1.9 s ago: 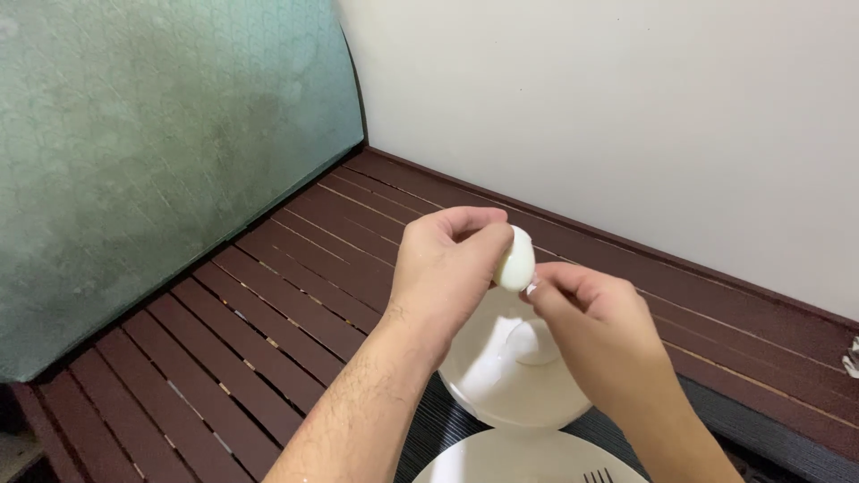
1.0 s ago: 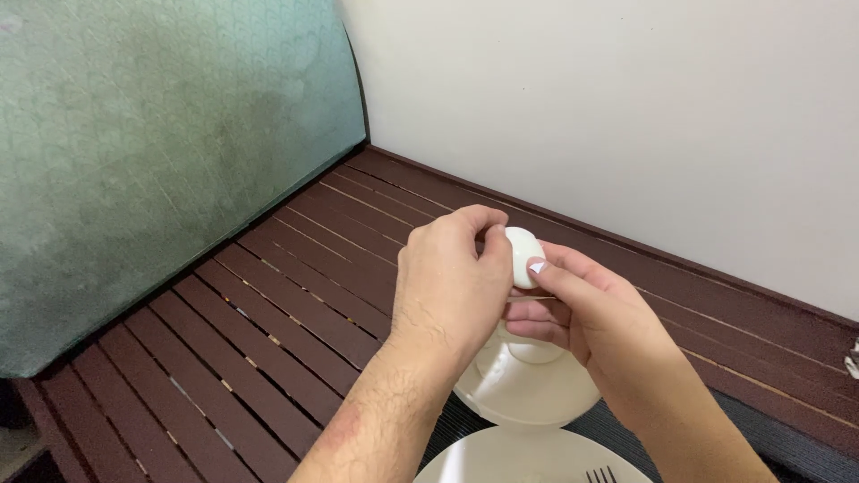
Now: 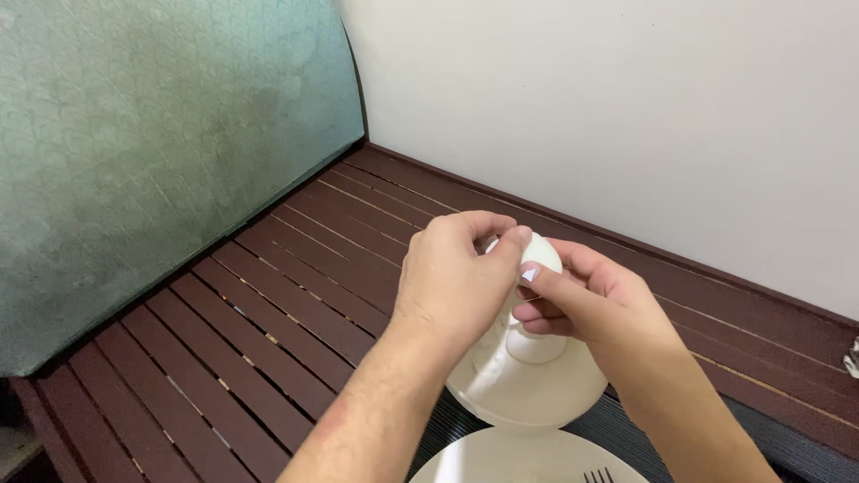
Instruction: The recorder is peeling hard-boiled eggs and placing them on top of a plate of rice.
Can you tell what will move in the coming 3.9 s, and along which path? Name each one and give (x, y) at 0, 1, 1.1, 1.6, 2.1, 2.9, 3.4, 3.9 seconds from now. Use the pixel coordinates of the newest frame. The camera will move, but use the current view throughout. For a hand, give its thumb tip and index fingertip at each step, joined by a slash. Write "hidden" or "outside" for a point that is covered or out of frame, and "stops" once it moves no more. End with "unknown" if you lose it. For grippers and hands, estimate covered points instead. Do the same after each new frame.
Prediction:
white hard-boiled egg: (536, 259) (533, 257) (531, 258) (538, 250) (540, 248) (544, 256) (550, 270) (556, 270)
large piece of eggshell: hidden hidden hidden hidden hidden (523, 276) (533, 290) (527, 281)
left hand: (515, 229)/(509, 228) (501, 239)/(513, 250) (501, 239)/(515, 246) (508, 241)/(515, 232) (508, 247)/(521, 225) (516, 233)/(524, 231) (531, 241)/(538, 239) (532, 238)/(549, 237)
right hand: (529, 259)/(515, 251) (538, 261)/(523, 254) (536, 260)/(525, 250) (546, 247)/(531, 249) (552, 240)/(531, 253) (547, 246)/(530, 248) (559, 263)/(534, 245) (570, 254)/(549, 234)

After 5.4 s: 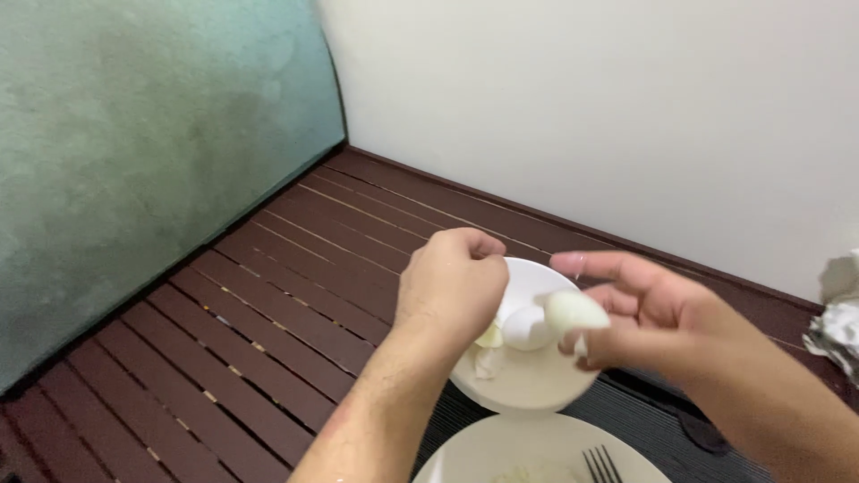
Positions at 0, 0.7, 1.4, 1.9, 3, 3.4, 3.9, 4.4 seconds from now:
white hard-boiled egg: (576, 318) hidden hidden hidden (573, 461) (579, 449) (584, 464) (591, 470)
left hand: (488, 268)/(498, 250) (498, 249)/(501, 233) (492, 273)/(505, 239) (490, 257)/(504, 238) (556, 450)/(542, 400) (564, 458)/(549, 403) (561, 464)/(552, 409) (571, 462)/(556, 418)
right hand: (581, 337)/(569, 275) outside/(570, 453) (545, 303)/(531, 301) (524, 295)/(524, 279) outside/(612, 473) outside/(615, 464) outside/(619, 481) outside

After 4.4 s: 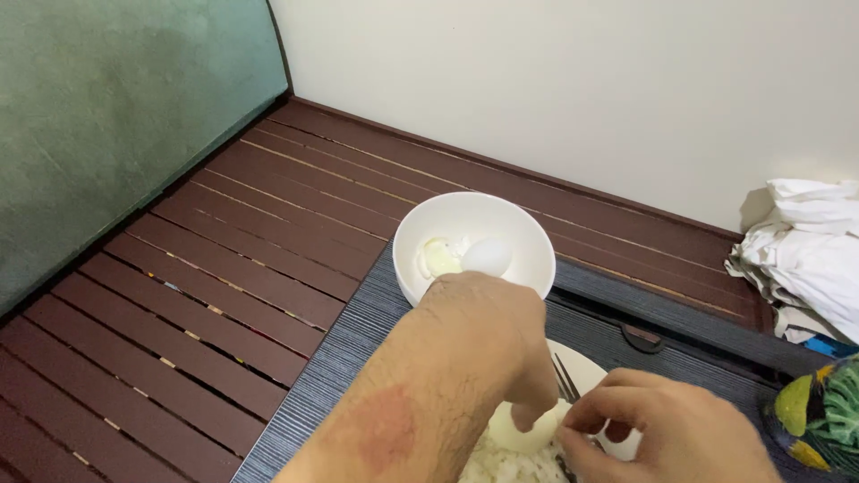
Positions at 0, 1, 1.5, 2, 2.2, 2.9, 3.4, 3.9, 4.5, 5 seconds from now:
white hard-boiled egg: (486, 258) (486, 258) (486, 258) (486, 258) (482, 262) (471, 275) (497, 226) (466, 186) (446, 185) (466, 152)
left hand: (504, 420)/(494, 379) (434, 193)/(422, 213) (409, 207)/(408, 193) (419, 199)/(417, 188) (428, 211)/(425, 197) (422, 234)/(422, 198) (404, 239)/(394, 231) (396, 251)/(407, 244) (418, 239)/(421, 244) (416, 235)/(424, 239)
right hand: (566, 443)/(579, 436) (478, 272)/(475, 266) (464, 308)/(445, 284) (470, 277)/(461, 298) (475, 297)/(463, 292) (504, 302)/(492, 281) (477, 258)/(483, 229) (453, 213)/(455, 159) (437, 221)/(440, 162) (453, 187)/(468, 128)

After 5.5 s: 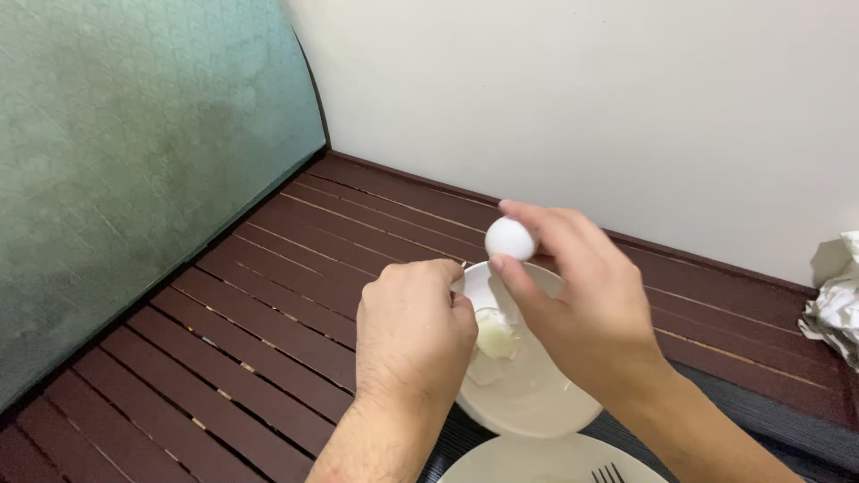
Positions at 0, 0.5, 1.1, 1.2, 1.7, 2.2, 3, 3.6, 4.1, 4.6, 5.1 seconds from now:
white hard-boiled egg: (510, 240) (544, 255) (500, 268) (498, 277) (505, 277) (509, 281) (517, 287) (526, 280) (539, 275) (532, 272) (525, 287)
left hand: (454, 296)/(464, 286) (444, 278)/(451, 276) (517, 283)/(505, 258) (502, 299)/(500, 255) (482, 303)/(511, 252) (488, 305)/(507, 267) (494, 305)/(521, 276) (509, 295)/(526, 265) (530, 287)/(542, 261) (517, 285)/(534, 259) (519, 306)/(529, 267)
right hand: (498, 258)/(507, 206) (544, 269)/(535, 224) (543, 296)/(519, 243) (555, 257)/(538, 255) (551, 253)/(534, 265) (539, 265)/(534, 263) (543, 275)/(541, 271) (557, 276)/(543, 268) (562, 270)/(547, 271) (559, 269)/(548, 273) (555, 275)/(539, 270)

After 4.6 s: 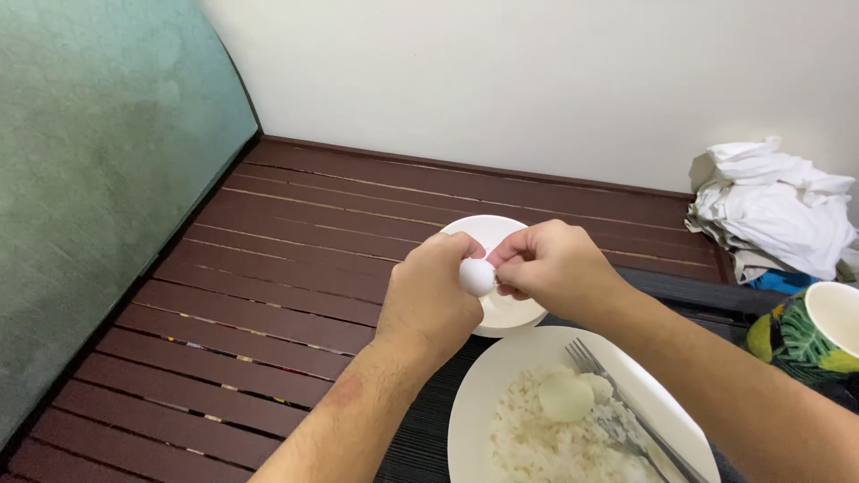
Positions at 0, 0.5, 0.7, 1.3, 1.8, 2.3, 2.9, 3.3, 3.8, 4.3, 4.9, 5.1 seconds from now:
white hard-boiled egg: (476, 276) (472, 291) (470, 290) (465, 291) (461, 292) (459, 291) (459, 288) (458, 278) (464, 278) (461, 274) (463, 284) (462, 282)
left hand: (464, 292)/(477, 265) (468, 313)/(473, 273) (470, 309)/(474, 282) (480, 315)/(471, 279) (473, 314)/(467, 279) (474, 303)/(460, 277) (475, 302)/(461, 282) (474, 287)/(453, 259) (478, 289)/(469, 264) (485, 287)/(452, 241) (482, 294)/(454, 241) (483, 291)/(457, 246)
right hand: (501, 271)/(492, 275) (498, 276)/(483, 272) (493, 285)/(473, 289) (487, 279)/(473, 286) (482, 280)/(467, 285) (475, 278)/(463, 289) (481, 274)/(467, 287) (493, 282)/(479, 275) (480, 260)/(467, 264) (477, 258)/(468, 281) (475, 265)/(464, 284) (475, 266)/(463, 283)

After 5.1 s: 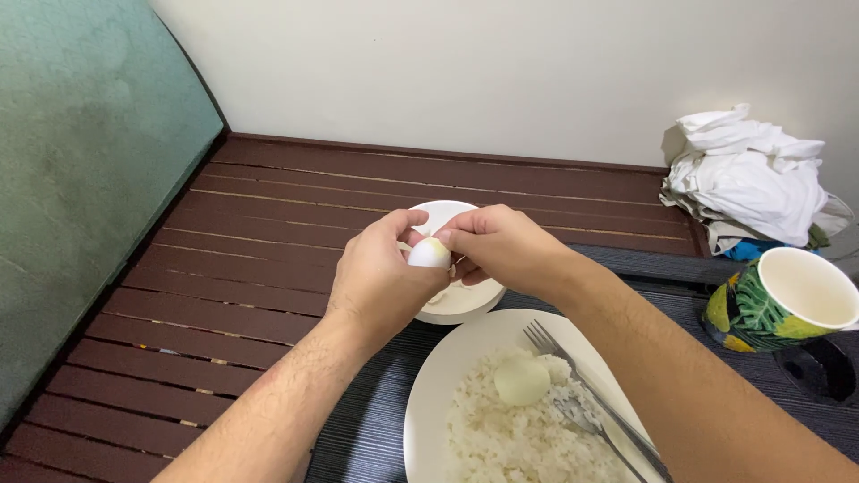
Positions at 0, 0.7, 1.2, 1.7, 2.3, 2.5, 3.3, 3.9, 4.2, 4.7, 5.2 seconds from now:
left hand: (449, 262)/(421, 218) (449, 266)/(425, 221) (443, 249)/(431, 228) (442, 238)/(430, 232) (444, 247)/(426, 230) (444, 254)/(426, 230) (445, 250)/(419, 222) (444, 247)/(432, 231) (441, 251)/(425, 228) (450, 261)/(428, 230) (445, 262)/(429, 228)

